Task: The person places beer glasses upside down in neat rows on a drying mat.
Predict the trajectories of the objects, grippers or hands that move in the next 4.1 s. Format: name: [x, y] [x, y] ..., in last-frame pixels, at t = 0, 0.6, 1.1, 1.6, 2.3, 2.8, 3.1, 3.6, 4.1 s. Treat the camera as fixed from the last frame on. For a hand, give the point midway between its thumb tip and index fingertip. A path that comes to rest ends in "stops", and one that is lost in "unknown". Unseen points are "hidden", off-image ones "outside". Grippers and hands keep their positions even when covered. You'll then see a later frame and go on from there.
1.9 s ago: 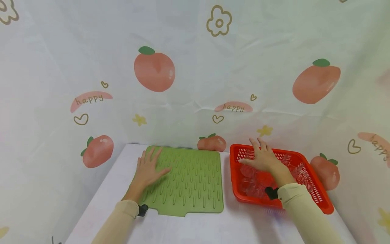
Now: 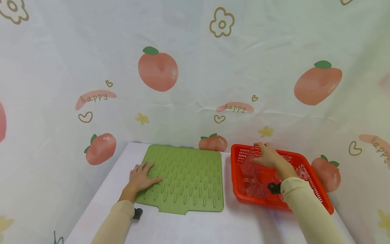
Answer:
clear beer glass with handle: [251, 161] [252, 153] [250, 149] [243, 148] [228, 140] [214, 142] [206, 144] [193, 148] [185, 150]
right hand: [252, 153] [254, 146] [255, 142] [247, 142] [237, 138] [224, 142] [215, 145] [201, 148] [193, 151]

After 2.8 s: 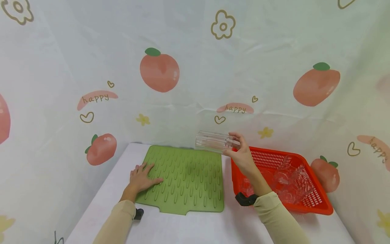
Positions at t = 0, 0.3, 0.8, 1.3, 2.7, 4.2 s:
clear beer glass with handle: [215, 142] [208, 144] [194, 148] [186, 150] [173, 156] [168, 160]
right hand: [225, 142] [216, 145] [202, 148] [194, 151] [180, 157] [172, 162]

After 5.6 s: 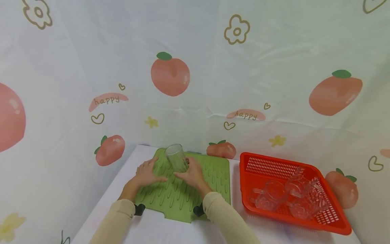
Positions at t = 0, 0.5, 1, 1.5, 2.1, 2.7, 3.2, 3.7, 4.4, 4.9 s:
clear beer glass with handle: [177, 159] [175, 161] [171, 158] [167, 157] stops
left hand: [160, 169] [158, 178] unknown
right hand: [177, 166] [171, 167] [168, 162] [166, 161] [164, 161] [165, 161] [171, 161] [173, 163] unknown

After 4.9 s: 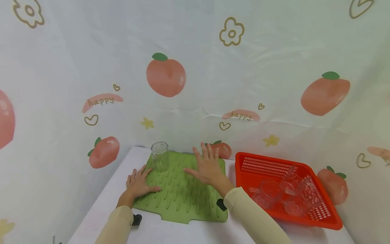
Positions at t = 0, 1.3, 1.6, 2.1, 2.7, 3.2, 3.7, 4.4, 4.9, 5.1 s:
clear beer glass with handle: [266, 193] [266, 193] [266, 193] [266, 193] [266, 193] [266, 193] [266, 192] [267, 179] [265, 170] [262, 168]
right hand: [187, 158] [227, 163] [239, 167] [256, 178] [259, 188] [260, 190] [262, 189] [269, 175] [271, 167] [270, 165]

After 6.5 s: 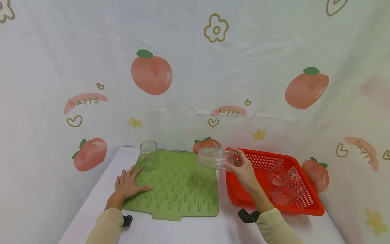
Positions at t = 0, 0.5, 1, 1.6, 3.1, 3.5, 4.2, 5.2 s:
clear beer glass with handle: [218, 159] [208, 158] [201, 157] [198, 154] [188, 157] [187, 157] [187, 157] [184, 160]
left hand: [143, 180] [143, 180] [144, 179] [135, 168] [178, 159] [178, 158] [177, 156] [180, 157]
right hand: [226, 156] [216, 156] [208, 153] [204, 151] [199, 152] [198, 152] [194, 156] [184, 164]

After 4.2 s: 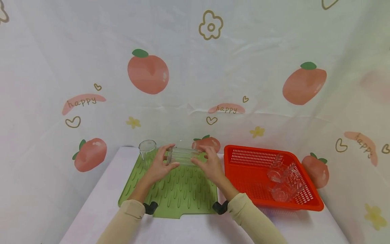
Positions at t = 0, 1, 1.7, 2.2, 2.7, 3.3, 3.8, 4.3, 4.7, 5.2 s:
left hand: [175, 155] [178, 155] [163, 152] [145, 154] [136, 164] [136, 171] [137, 173] stops
right hand: [192, 154] [183, 162] [182, 158] [182, 157] [185, 156] [185, 158] [185, 160] stops

